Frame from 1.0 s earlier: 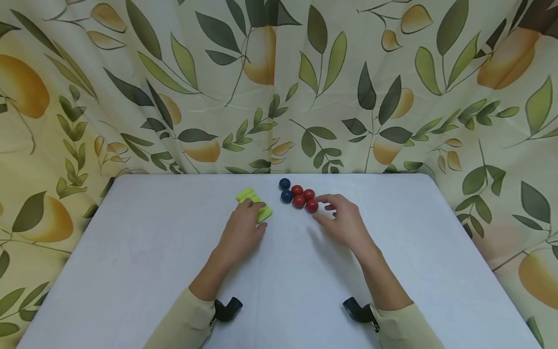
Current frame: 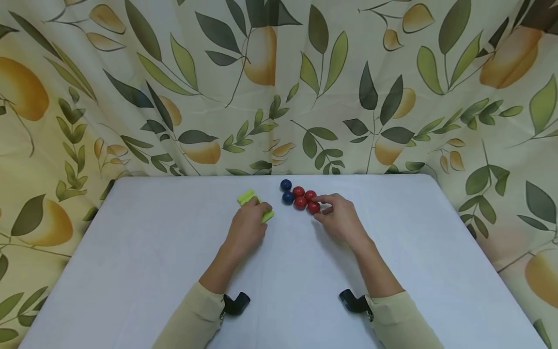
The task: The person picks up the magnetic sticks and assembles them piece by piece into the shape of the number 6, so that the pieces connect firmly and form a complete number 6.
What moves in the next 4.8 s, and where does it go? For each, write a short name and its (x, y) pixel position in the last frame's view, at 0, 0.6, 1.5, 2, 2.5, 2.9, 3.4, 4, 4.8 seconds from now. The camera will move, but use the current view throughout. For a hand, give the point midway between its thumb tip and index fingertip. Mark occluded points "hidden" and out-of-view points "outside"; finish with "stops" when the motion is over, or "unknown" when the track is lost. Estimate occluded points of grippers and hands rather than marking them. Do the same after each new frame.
red magnetic ball: (314, 207) (316, 211) (317, 214) (311, 224) (309, 233) stops
lime green magnetic stick: (267, 217) (268, 219) (272, 223) (279, 226) (289, 230) (291, 234) stops
left hand: (278, 218) (277, 219) (280, 223) (290, 227) (300, 231) (303, 234) (306, 234) (305, 234) (296, 218)
right hand: (324, 208) (326, 211) (325, 213) (318, 223) (316, 233) stops

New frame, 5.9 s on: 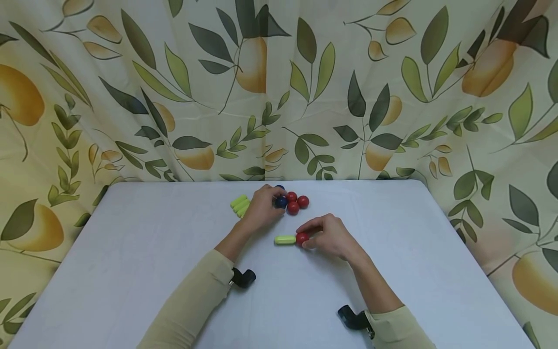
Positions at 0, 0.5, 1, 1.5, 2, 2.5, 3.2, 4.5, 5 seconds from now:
blue magnetic ball: (280, 202) (279, 202) (280, 204) (272, 217) (262, 229) (264, 235) (266, 238) stops
left hand: (296, 203) (294, 203) (293, 205) (286, 217) (277, 230) (278, 236) (280, 238) (281, 240) (278, 236)

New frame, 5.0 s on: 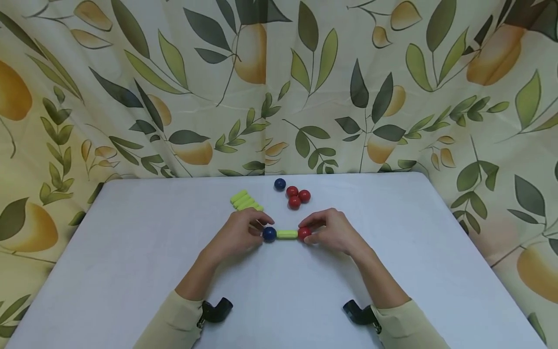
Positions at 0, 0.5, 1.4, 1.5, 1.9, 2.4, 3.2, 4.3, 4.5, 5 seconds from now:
lime green magnetic stick: (256, 208) (256, 208) (258, 213) (259, 213) (260, 215) (257, 217) (260, 223) (269, 251) stops
left hand: (279, 232) (270, 215) (270, 213) (270, 213) (269, 215) (268, 217) (273, 224) (280, 244) stops

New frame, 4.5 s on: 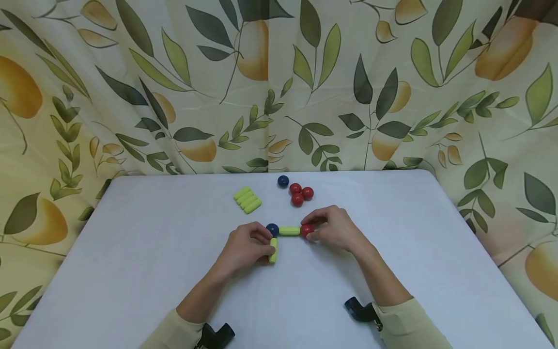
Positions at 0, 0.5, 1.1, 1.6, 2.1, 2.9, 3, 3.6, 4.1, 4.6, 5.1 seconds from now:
left hand: (283, 244) (280, 244) (280, 243) (280, 242) (280, 242) (280, 242) (279, 241) (279, 226) (296, 206) (305, 199) (311, 198)

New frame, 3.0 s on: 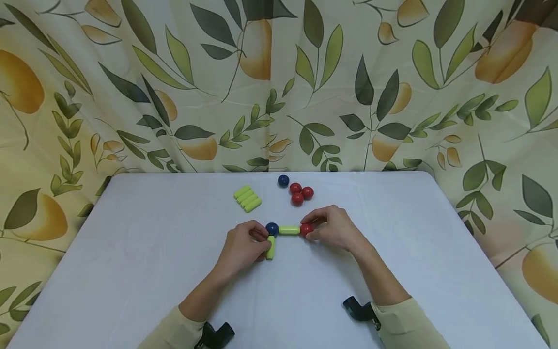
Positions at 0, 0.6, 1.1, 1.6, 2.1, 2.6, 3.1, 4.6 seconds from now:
red magnetic ball: (297, 199) (297, 199) (297, 199) (297, 199) (297, 200) (297, 199) (290, 201) (272, 229)
left hand: (279, 239) (279, 225) (296, 206) (305, 199) (311, 198) (310, 198) (304, 200) (286, 229)

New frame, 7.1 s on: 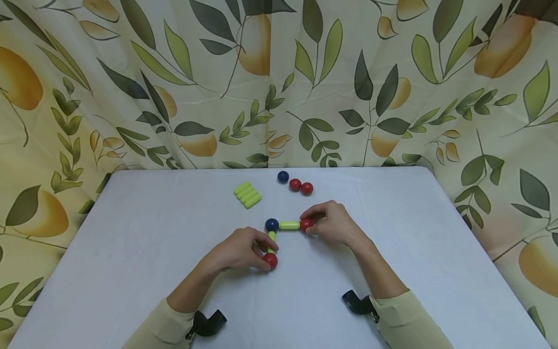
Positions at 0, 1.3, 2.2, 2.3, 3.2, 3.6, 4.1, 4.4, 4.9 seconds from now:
left hand: (284, 259) (283, 258) (283, 258) (281, 256) (265, 199) stops

